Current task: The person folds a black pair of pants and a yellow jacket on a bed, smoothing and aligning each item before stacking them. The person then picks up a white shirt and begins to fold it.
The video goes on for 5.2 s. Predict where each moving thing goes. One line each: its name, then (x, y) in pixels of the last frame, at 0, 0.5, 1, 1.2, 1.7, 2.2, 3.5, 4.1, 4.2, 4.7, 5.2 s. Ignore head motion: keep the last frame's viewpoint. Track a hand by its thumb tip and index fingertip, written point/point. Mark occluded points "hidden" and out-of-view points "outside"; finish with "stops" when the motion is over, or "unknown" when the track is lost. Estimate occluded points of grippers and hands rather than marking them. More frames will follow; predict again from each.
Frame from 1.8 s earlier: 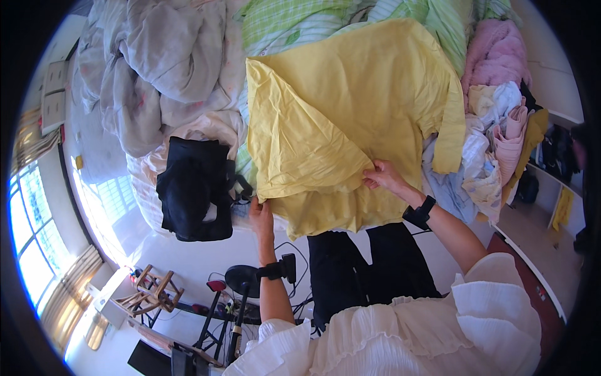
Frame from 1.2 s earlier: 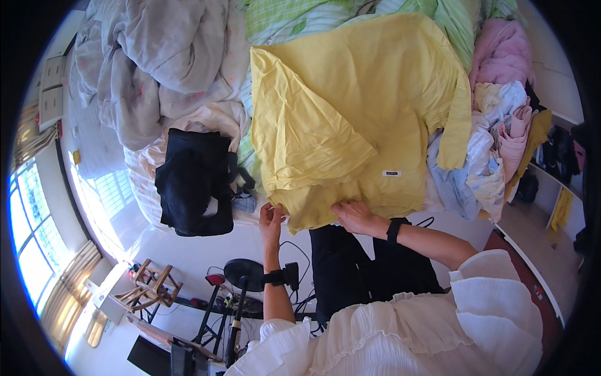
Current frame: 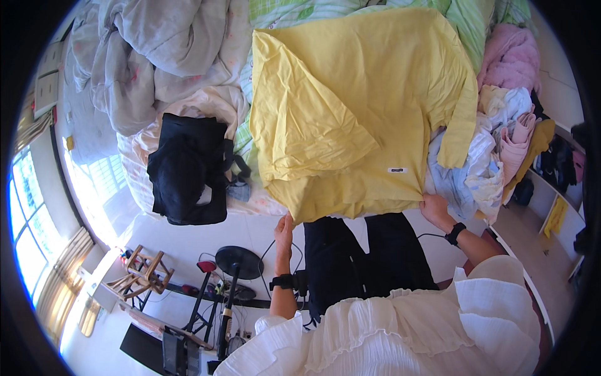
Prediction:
yellow hooded jacket: (352, 113) (353, 118) (351, 113) (349, 112) (361, 99) (339, 113) (307, 119) (310, 114) (319, 112) (336, 112) (338, 112)
left hand: (289, 215)/(293, 214) (285, 223)/(293, 223) (274, 210)/(278, 209) (310, 171)/(312, 167) (461, 173)/(448, 157) (381, 132)/(378, 137) (419, 30)/(400, 27) (403, 20)/(389, 15) (386, 33)/(372, 21) (315, 140)/(306, 132) (298, 142)/(290, 141)
right hand: (423, 202)/(425, 203) (437, 192)/(432, 195) (433, 199)/(435, 198) (450, 172)/(456, 170) (451, 185)/(457, 186) (434, 158)/(425, 163) (403, 139)/(392, 130) (414, 147)/(402, 148) (420, 150)/(413, 152) (428, 38)/(428, 23) (414, 36)/(425, 18)

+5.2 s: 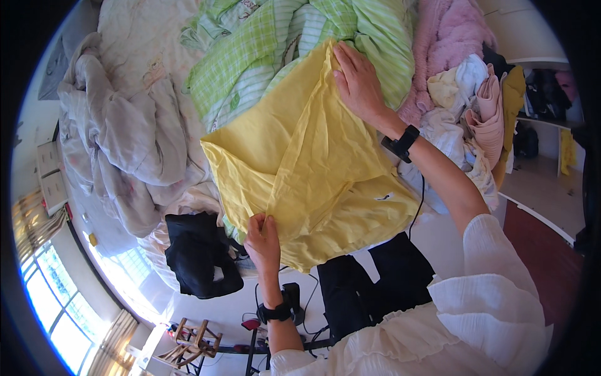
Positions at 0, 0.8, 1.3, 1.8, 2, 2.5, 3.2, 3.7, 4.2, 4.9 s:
yellow hooded jacket: (310, 164) (308, 165) (312, 166) (313, 165) (312, 164) (308, 171) (310, 167) (309, 170) (315, 193) (305, 179)
left hand: (270, 218)/(264, 218) (300, 263)/(287, 263) (298, 277)/(299, 275) (302, 272)/(304, 272) (300, 271)/(300, 271) (311, 271)/(316, 269) (296, 270)/(296, 268) (305, 283)/(308, 280) (265, 313)/(275, 298) (247, 301)/(258, 286)
right hand: (333, 75)/(335, 50) (407, 197)/(410, 191) (418, 193)/(419, 193) (420, 206)/(421, 206) (419, 204)/(422, 202) (411, 214)/(412, 208) (422, 206)/(423, 201) (427, 210)/(429, 209) (465, 183)/(456, 171) (458, 164)/(448, 153)

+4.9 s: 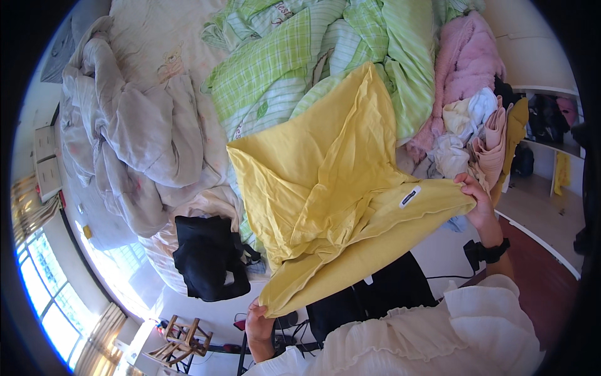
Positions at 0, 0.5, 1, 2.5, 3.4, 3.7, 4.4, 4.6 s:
yellow hooded jacket: (329, 193) (323, 185) (321, 184) (318, 183) (331, 198) (321, 180) (315, 169) (318, 168)
left hand: (263, 306)/(272, 291) (286, 274)/(281, 272) (309, 233)/(301, 232) (305, 269)/(293, 272) (293, 310)/(300, 295) (231, 266)/(242, 251) (289, 215)/(264, 199) (249, 218)/(233, 214)
right hand: (464, 187)/(456, 177) (419, 200)/(418, 193) (387, 174)/(389, 162) (411, 204)/(410, 209) (452, 204)/(445, 191) (444, 131)/(432, 123) (382, 138)/(379, 115) (411, 131)/(413, 115)

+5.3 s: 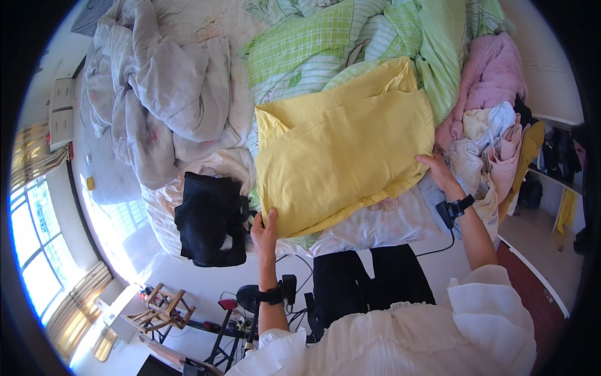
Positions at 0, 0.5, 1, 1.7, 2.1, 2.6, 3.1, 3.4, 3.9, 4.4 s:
yellow hooded jacket: (343, 150) (347, 153) (345, 126) (343, 154) (341, 149) (341, 152) (339, 151) (345, 156) (338, 101) (367, 116)
left hand: (272, 209)/(272, 212) (279, 219)/(273, 210) (230, 186)/(239, 175) (283, 227)/(276, 215) (281, 198)/(265, 185) (282, 179)/(273, 176) (284, 190)/(282, 183) (278, 211)/(278, 206) (184, 171)/(183, 154) (165, 221)/(148, 206)
right hand: (417, 158)/(413, 151) (422, 164)/(416, 154) (455, 107)/(444, 107) (424, 169)/(421, 163) (422, 144)/(432, 125) (416, 134)/(416, 122) (413, 149)/(411, 145) (438, 158)/(432, 153) (495, 89)/(488, 73) (543, 187)/(552, 172)

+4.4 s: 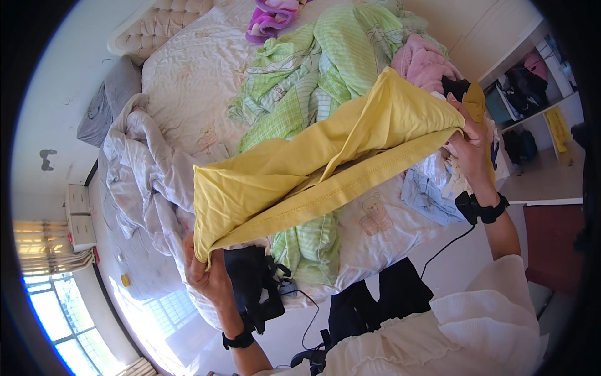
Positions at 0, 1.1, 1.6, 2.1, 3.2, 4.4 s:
yellow hooded jacket: (324, 164) (373, 229) (372, 227) (374, 224) (376, 222) (379, 232)
left hand: (217, 244)/(208, 233) (346, 290)/(344, 283) (356, 234)/(344, 230) (346, 235)/(339, 229) (335, 218)/(337, 217) (362, 256)/(359, 261)
right hand: (446, 129)/(442, 115) (434, 218)/(433, 217) (385, 193)/(389, 184) (392, 188)/(393, 189) (379, 167)/(380, 168) (407, 234)/(409, 230)

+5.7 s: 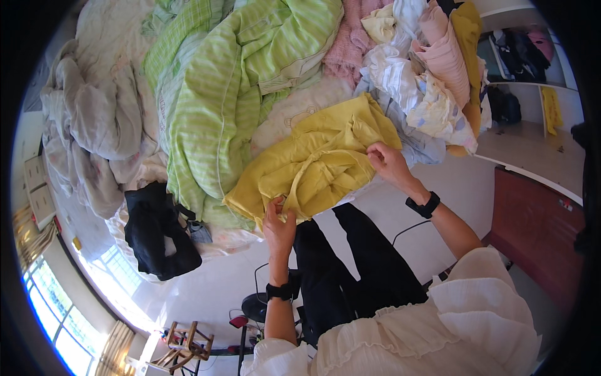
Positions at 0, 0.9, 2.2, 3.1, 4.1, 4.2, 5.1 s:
yellow hooded jacket: (315, 162) (311, 157) (310, 162) (309, 162) (286, 178) (286, 179) (283, 187)
left hand: (290, 211)/(282, 201) (323, 185)/(314, 163) (340, 181)/(324, 160) (330, 167)/(309, 153) (273, 210)/(280, 199) (281, 207)/(284, 197) (279, 220)/(257, 225)
right hand: (371, 157)/(373, 155) (328, 167)/(318, 145) (378, 139)/(378, 131) (380, 142)/(376, 136) (321, 181)/(319, 164) (323, 174)/(322, 155) (301, 176)/(298, 157)

